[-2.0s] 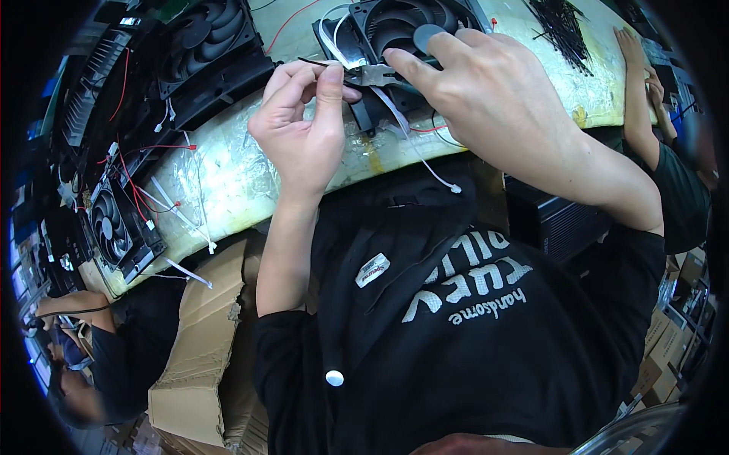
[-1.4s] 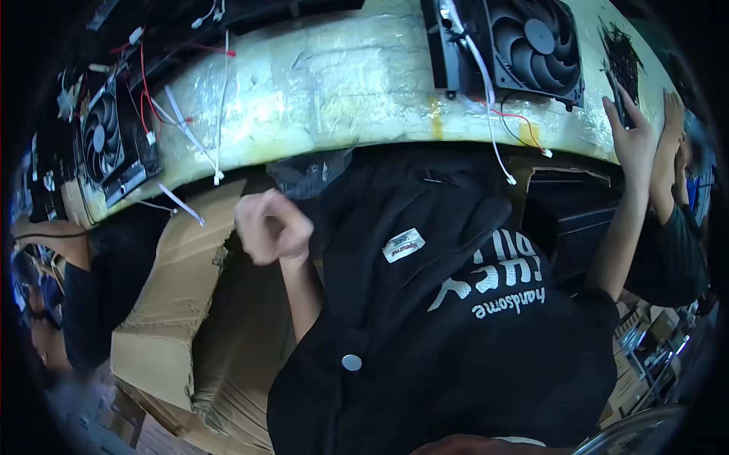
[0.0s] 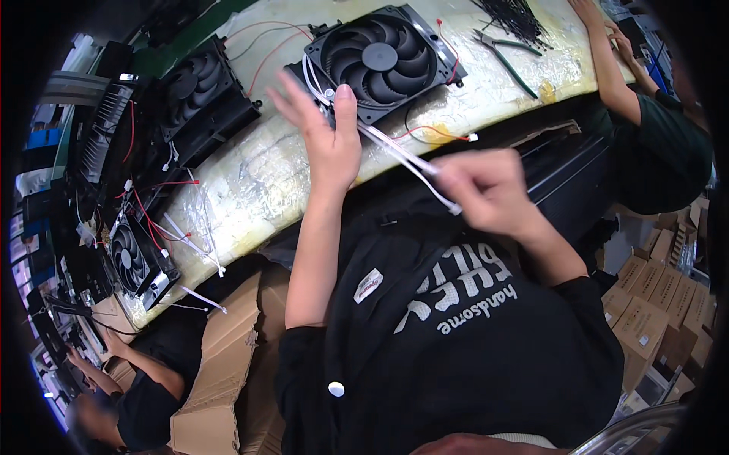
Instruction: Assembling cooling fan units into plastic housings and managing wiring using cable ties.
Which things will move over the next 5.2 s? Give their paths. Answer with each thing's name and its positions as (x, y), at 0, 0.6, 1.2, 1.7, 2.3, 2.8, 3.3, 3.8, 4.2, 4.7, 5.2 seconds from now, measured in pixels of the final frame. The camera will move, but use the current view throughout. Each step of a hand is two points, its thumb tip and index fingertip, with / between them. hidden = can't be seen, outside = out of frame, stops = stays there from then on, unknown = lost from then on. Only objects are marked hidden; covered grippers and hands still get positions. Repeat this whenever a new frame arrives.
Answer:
black fan and heatsink unit: (379, 64) (477, 3) (601, 80) (620, 133) (487, 105) (475, 79) (475, 92) (486, 107) (486, 93) (481, 100) (468, 71)
black curved plastic housing: hidden hidden outside (455, 12) (372, 19) (366, 50) (368, 53) (367, 47) (370, 45) (365, 54) (347, 25)
left hand: (349, 90)/(277, 76) outside outside (509, 68)/(399, 23) outside/(332, 17) (356, 92)/(326, 72) (350, 99)/(323, 83) (346, 79)/(314, 65) (353, 79)/(319, 62) (342, 82)/(317, 69) (328, 41)/(296, 44)
right hand: (438, 178)/(436, 176) (487, 33)/(485, 3) (652, 144)/(628, 98) (644, 156)/(632, 115) (572, 93)/(533, 68) (539, 76)/(503, 64) (547, 95)/(504, 76) (554, 109)/(530, 85) (553, 97)/(527, 77) (545, 88)/(509, 80) (548, 72)/(503, 54)

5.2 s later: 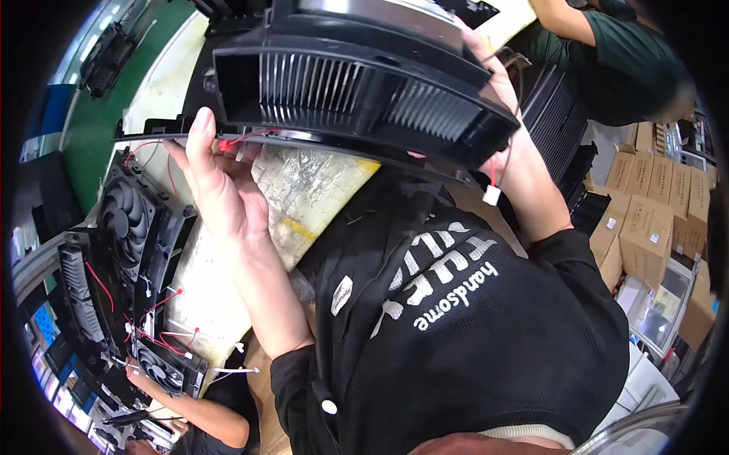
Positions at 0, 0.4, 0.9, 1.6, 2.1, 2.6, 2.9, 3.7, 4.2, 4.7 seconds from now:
black fan and heatsink unit: (364, 80) (446, 73) (435, 79) (426, 80) (433, 95) (438, 100) (431, 98) (361, 51) (124, 60) (87, 78)
black curved plastic housing: (211, 97) (262, 70) (255, 67) (255, 64) (259, 83) (257, 88) (254, 82) (258, 42) (97, 118) (79, 103)
left hand: (204, 123)/(185, 121) (195, 111)/(178, 107) (211, 114)/(182, 119) (238, 124)/(201, 113) (242, 137)/(216, 121) (234, 142)/(216, 127) (230, 123)/(214, 119) (299, 113)/(258, 113) unknown
right hand: (467, 31)/(402, 31) (521, 46)/(475, 55) (488, 47)/(447, 49) (466, 52)/(430, 45) (487, 67)/(452, 57) (499, 74)/(456, 65) (500, 77)/(451, 64) outside unknown

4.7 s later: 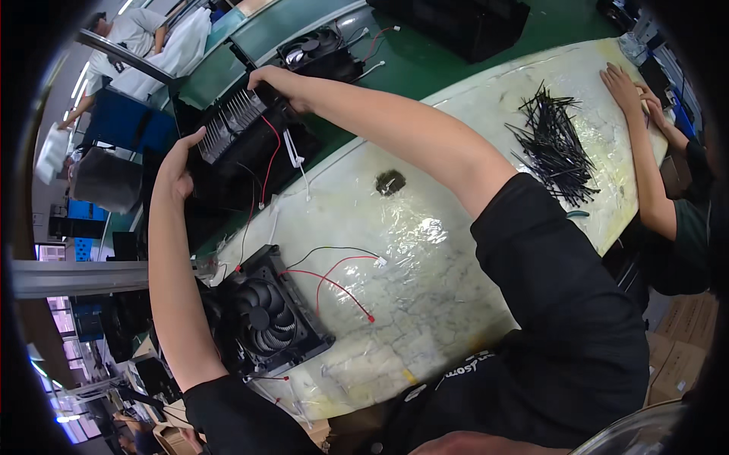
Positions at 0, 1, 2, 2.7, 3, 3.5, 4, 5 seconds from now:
black fan and heatsink unit: (241, 134) (276, 115) stops
black curved plastic housing: (233, 171) (258, 153) stops
black fan and heatsink unit: (317, 57) (403, 10) (334, 315) (377, 301) (400, 313) (447, 320) (444, 337) (520, 401)
black curved plastic housing: (461, 23) (461, 23) outside (612, 428) (620, 407) (606, 383) (600, 368) hidden
left hand: (205, 123)/(216, 133) (400, 37)/(292, 36) (336, 325)/(361, 288) (338, 345)/(364, 304) (362, 356)/(381, 315) (413, 360)/(422, 322) (412, 370)/(413, 334) (454, 435)/(445, 383)
right hand: (248, 83)/(251, 89) outside/(401, 4) outside outside (597, 447)/(599, 447) (590, 433)/(594, 425) (596, 417)/(589, 411) (542, 404)/(530, 326)

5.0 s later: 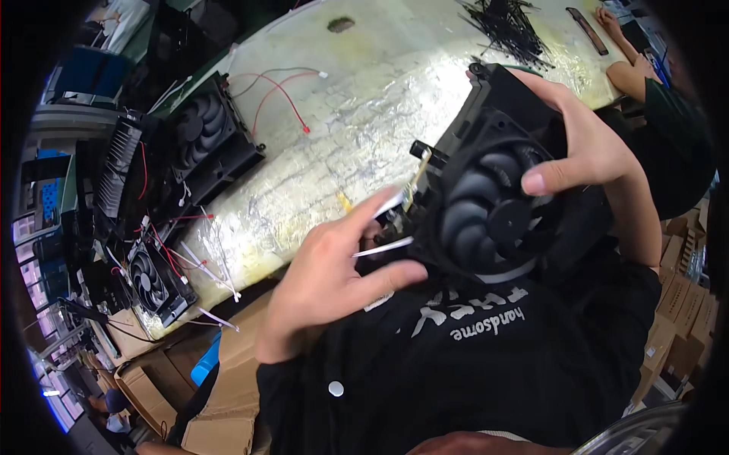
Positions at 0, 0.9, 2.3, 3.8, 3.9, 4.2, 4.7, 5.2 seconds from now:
black fan and heatsink unit: (492, 193) (370, 112) (362, 124) stops
left hand: (408, 274)/(390, 198) (309, 156)/(293, 132) (314, 165)/(320, 149) (320, 149)/(302, 130) (322, 149)/(301, 130) (322, 145)/(296, 130) (325, 150)/(298, 134) (323, 144)/(293, 137)
right hand: (523, 184)/(479, 88) (507, 54)/(503, 43) (293, 88)/(279, 85) (319, 118)/(308, 118) (319, 119)/(307, 118) (321, 120)/(307, 118) (313, 116)/(305, 120) (314, 124)/(298, 107)

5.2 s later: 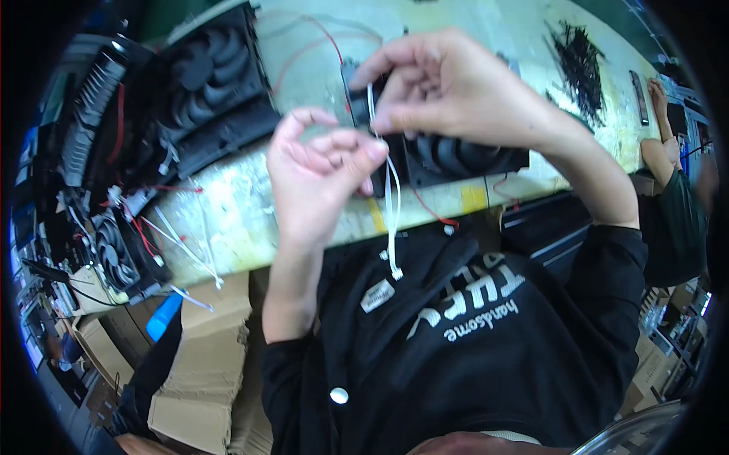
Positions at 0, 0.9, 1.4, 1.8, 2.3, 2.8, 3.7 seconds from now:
green-handled cutting pliers: (561, 121) (561, 121) (561, 121) (591, 129) (425, 145) (415, 151) (552, 118)
black cable tie: hidden (390, 162) (341, 172) (353, 161) (337, 146) (342, 139) hidden
left hand: (378, 145)/(335, 119) (377, 161)/(382, 142) (356, 153)/(359, 133) (364, 151)/(361, 139) (361, 147)/(355, 135) (365, 144)/(358, 131) (304, 234)/(300, 228)
right hand: (379, 119)/(359, 86) (409, 191)/(418, 150) (547, 128)/(581, 96) (575, 132)/(583, 113) (472, 157)/(438, 111) (466, 162)/(431, 114) (553, 97)/(566, 71)

